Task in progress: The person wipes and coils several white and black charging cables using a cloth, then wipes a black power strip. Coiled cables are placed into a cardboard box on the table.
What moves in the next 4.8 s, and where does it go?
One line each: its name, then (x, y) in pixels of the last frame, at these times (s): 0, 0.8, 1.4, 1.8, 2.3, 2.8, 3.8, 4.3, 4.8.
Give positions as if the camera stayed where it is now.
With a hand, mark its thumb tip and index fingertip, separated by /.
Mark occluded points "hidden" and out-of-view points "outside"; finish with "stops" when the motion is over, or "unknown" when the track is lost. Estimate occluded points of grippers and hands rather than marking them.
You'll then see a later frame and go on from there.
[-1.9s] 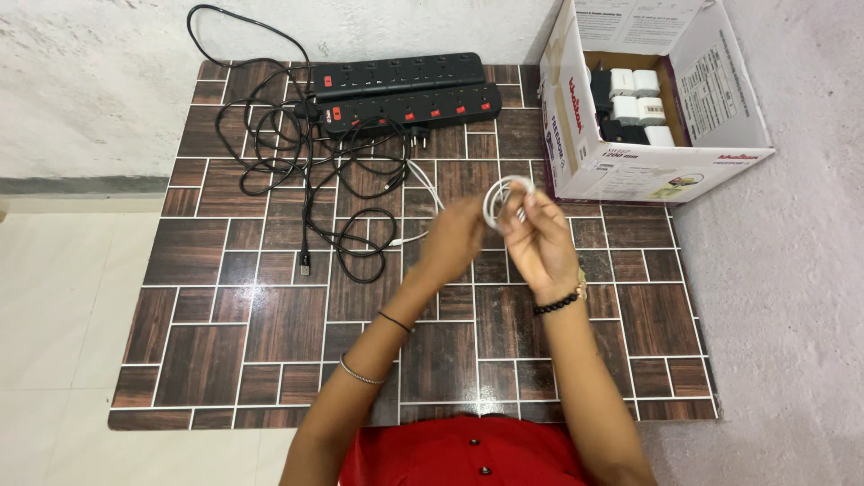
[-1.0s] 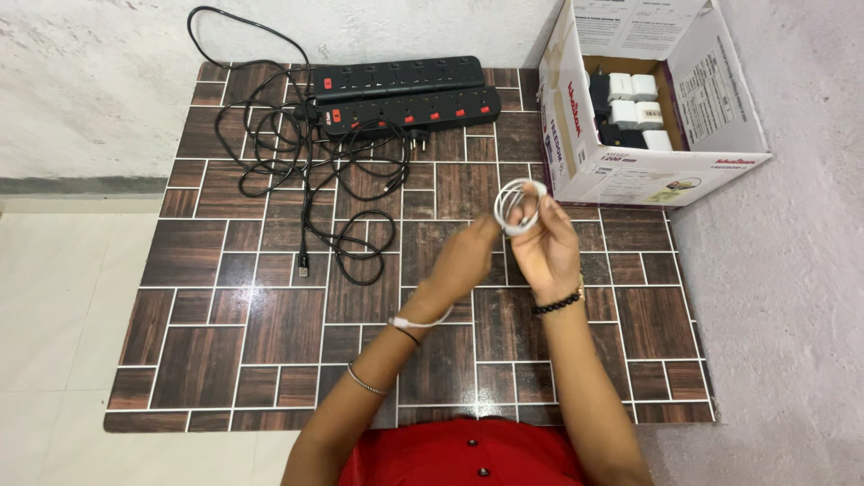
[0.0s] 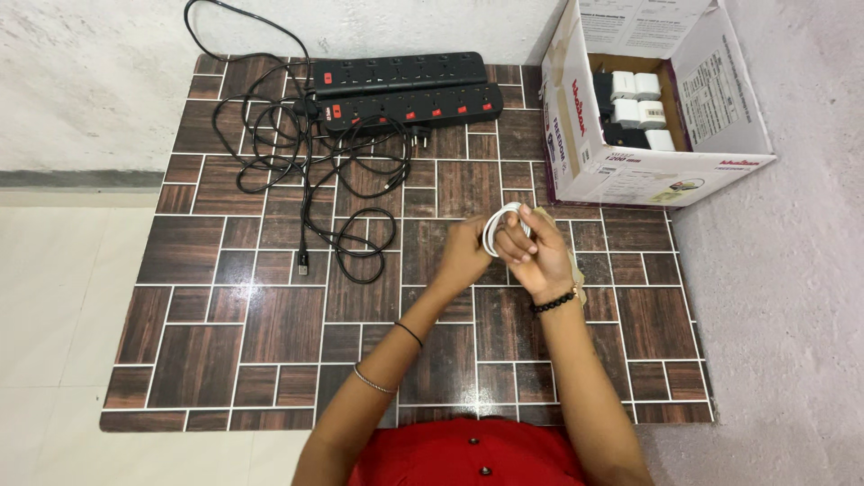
white charging cable: (504, 228) (499, 223) (535, 218) (517, 212) (505, 222) (497, 226) (491, 221) (485, 219) (477, 216)
left hand: (498, 237)/(505, 228) (488, 220)/(485, 216) (515, 209)/(522, 201) (502, 208)/(508, 192) (490, 217)/(499, 196) (474, 199)/(481, 194) (452, 193)/(433, 178) (483, 221)/(487, 218) (471, 210)/(475, 201)
right hand: (527, 207)/(516, 226) (496, 219)/(489, 216) (536, 217)/(535, 210) (519, 219)/(512, 213) (501, 221)/(494, 222) (506, 223)/(496, 224) (509, 215)/(501, 200) (500, 213)/(498, 193) (492, 222)/(496, 212)

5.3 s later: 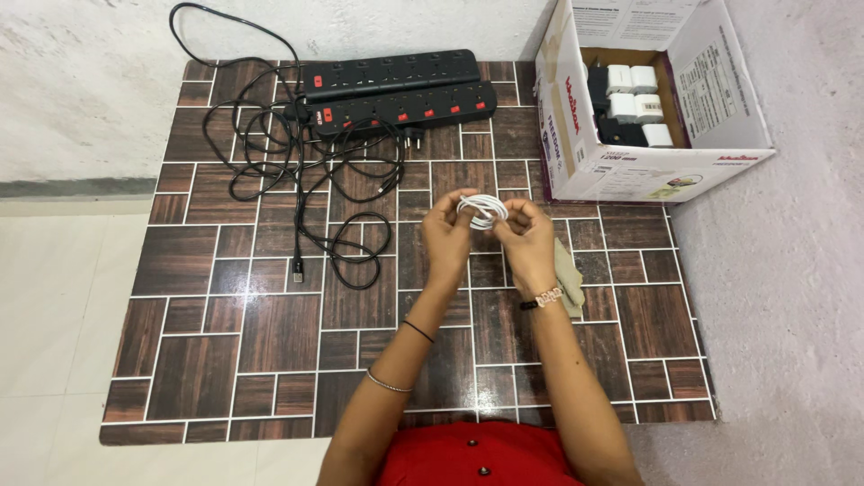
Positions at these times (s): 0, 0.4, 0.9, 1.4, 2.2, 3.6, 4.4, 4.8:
white charging cable: (482, 212) (478, 215) (477, 217) (483, 219) (493, 216) (471, 228) (653, 88) (643, 139)
left hand: (473, 204)/(474, 191) (466, 216)/(471, 208) (464, 218)/(467, 203) (474, 231)/(480, 222) (442, 219)/(446, 220) (469, 208)/(475, 211) (640, 65)/(647, 42) (611, 106)/(611, 102)
right hand: (493, 222)/(497, 209) (490, 222)/(490, 212) (486, 229)/(479, 218) (493, 223)/(489, 211) (508, 217)/(505, 209) (505, 234)/(495, 224) (682, 73)/(687, 65) (664, 101)/(657, 96)

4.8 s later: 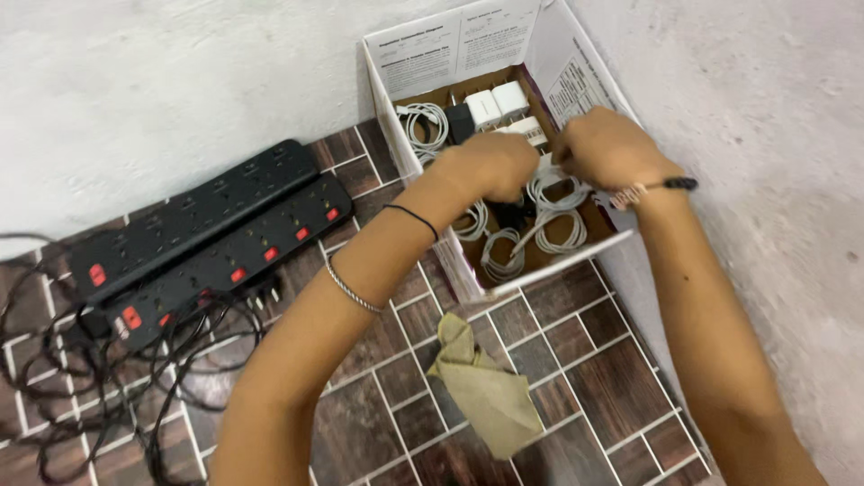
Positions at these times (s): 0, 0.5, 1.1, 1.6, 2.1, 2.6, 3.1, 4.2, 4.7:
white charging cable: (556, 185) (565, 216) (559, 221) (559, 221) hidden hidden hidden hidden hidden
black charging cable: (196, 364) (196, 364) (196, 364) (196, 364) (196, 364) (196, 364) (299, 408) (325, 425) (332, 405)
beige cloth: (485, 389) (485, 389) (485, 389) (485, 389) (485, 389) (485, 389) (485, 389) (485, 389) (447, 368)
left hand: (509, 193)/(507, 182) (490, 227)/(502, 228) (510, 207)/(522, 198) (501, 220)/(511, 168) (364, 416)/(354, 354) (263, 441)/(225, 409) (289, 458)/(286, 439) (437, 422)/(443, 384) (425, 402)/(438, 387)
right hand: (570, 167)/(559, 159) (582, 175)/(566, 174) (582, 166)/(560, 161) (529, 221)/(527, 182) (379, 420)/(368, 371) (283, 405)/(239, 391) (350, 429)/(340, 413) (454, 395)/(451, 366) (454, 392)/(449, 349)

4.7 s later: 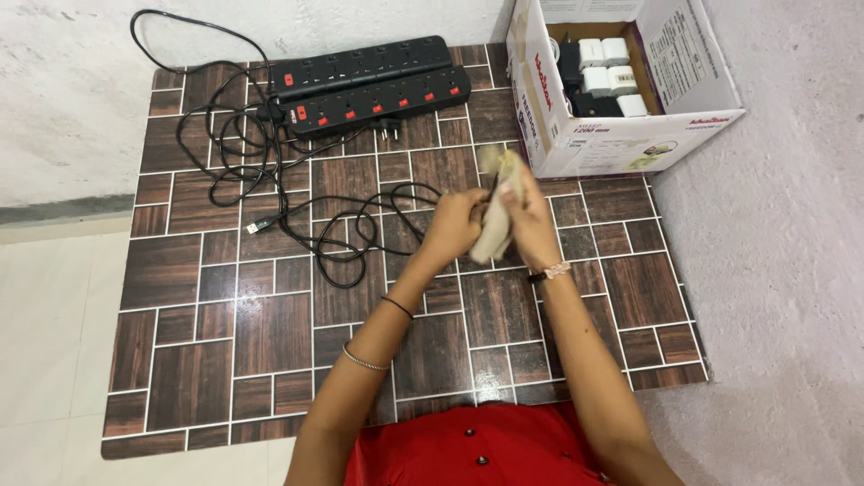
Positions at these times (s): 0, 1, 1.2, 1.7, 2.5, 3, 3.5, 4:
black charging cable: (405, 211) (399, 217) (392, 215) (385, 221) (440, 193) (420, 216) (493, 186) (421, 202)
beige cloth: (497, 205) (499, 209) (487, 200) (478, 224) (509, 260) (503, 232) (559, 227) (483, 209)
left hand: (479, 205)/(490, 199) (474, 208)/(486, 204) (460, 172)/(467, 152) (461, 173)/(476, 159) (289, 78)/(298, 67) (475, 196)/(481, 184) (298, 103)/(296, 108) (469, 179)/(484, 164)
right hand: (504, 191)/(508, 164) (522, 159)/(500, 164) (497, 177)/(495, 154) (495, 181)/(471, 180) (485, 232)/(480, 240) (486, 212)/(482, 204) (556, 200)/(560, 187) (484, 190)/(488, 179)

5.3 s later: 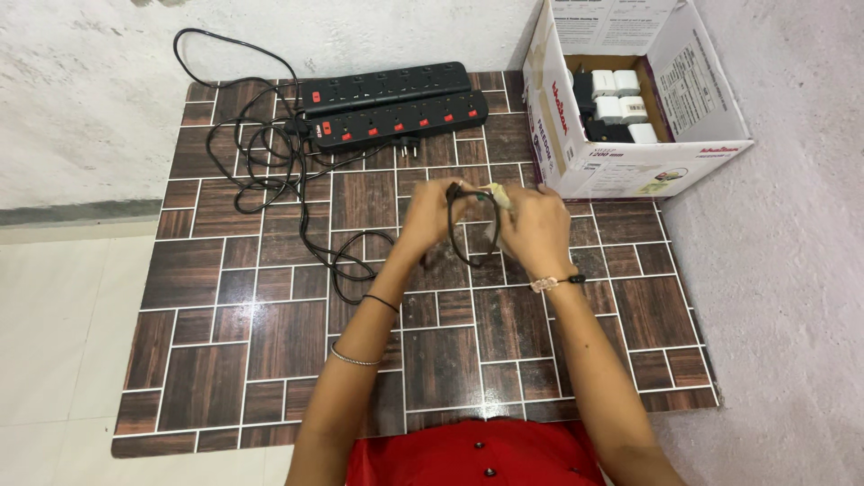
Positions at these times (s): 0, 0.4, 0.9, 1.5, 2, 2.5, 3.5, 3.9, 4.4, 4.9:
black charging cable: (470, 227) (449, 206) (457, 235) (456, 244) (467, 247) (464, 249) (467, 230) (494, 216) (477, 234) (470, 228)
beige cloth: (502, 219) (513, 234) (497, 230) (491, 242) (496, 251) (528, 255) (542, 264) stops
left hand: (477, 194)/(479, 193) (447, 172)/(450, 172) (469, 210)/(480, 190) (464, 200)/(479, 183) (473, 210)/(484, 202) (456, 216)/(458, 187) (422, 210)/(420, 217) (353, 170)/(351, 156) (442, 198)/(447, 179) (425, 202)/(415, 163)
right hand: (503, 204)/(506, 203) (493, 227)/(489, 199) (488, 200)/(487, 184) (486, 217)/(483, 196) (494, 210)/(490, 203) (529, 205)/(531, 207) (511, 201)/(501, 208) (559, 199)/(552, 201) (498, 197)/(498, 194) (524, 192)/(516, 196)

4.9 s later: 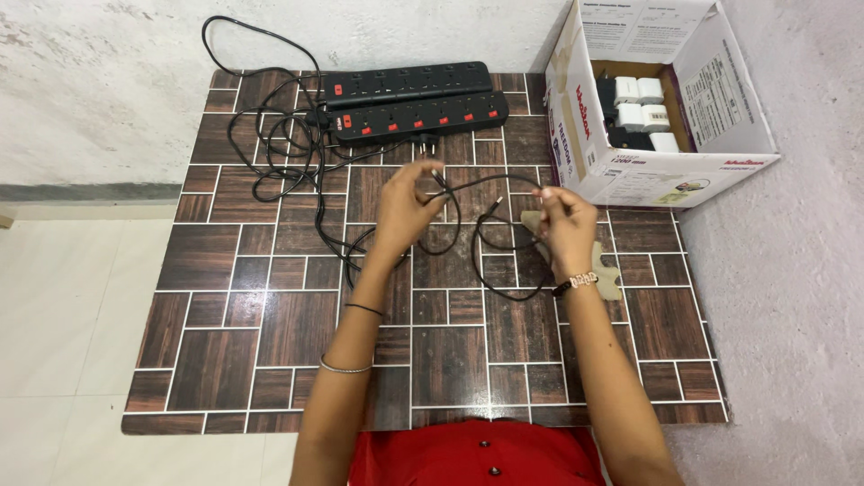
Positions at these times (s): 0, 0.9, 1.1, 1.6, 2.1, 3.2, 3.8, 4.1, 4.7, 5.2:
black charging cable: (486, 227) (478, 234) (472, 247) (495, 251) (485, 244) (477, 223) (527, 215) (514, 227) (541, 208) (542, 180)
left hand: (443, 198)/(436, 159) (462, 174)/(468, 159) (480, 182)/(476, 141) (506, 221)/(516, 222) (484, 205)/(478, 194) (435, 189)/(475, 230) (483, 242)/(483, 231) (527, 209)/(543, 174) (505, 206)/(494, 202) (503, 229)/(502, 213)
right hand: (542, 193)/(534, 197) (463, 210)/(464, 202) (482, 209)/(473, 220) (587, 156)/(578, 136) (533, 199)/(528, 173) (512, 201)/(510, 195) (566, 186)/(551, 200) (542, 194)/(529, 216) (561, 175)/(553, 187) (596, 166)/(564, 159)

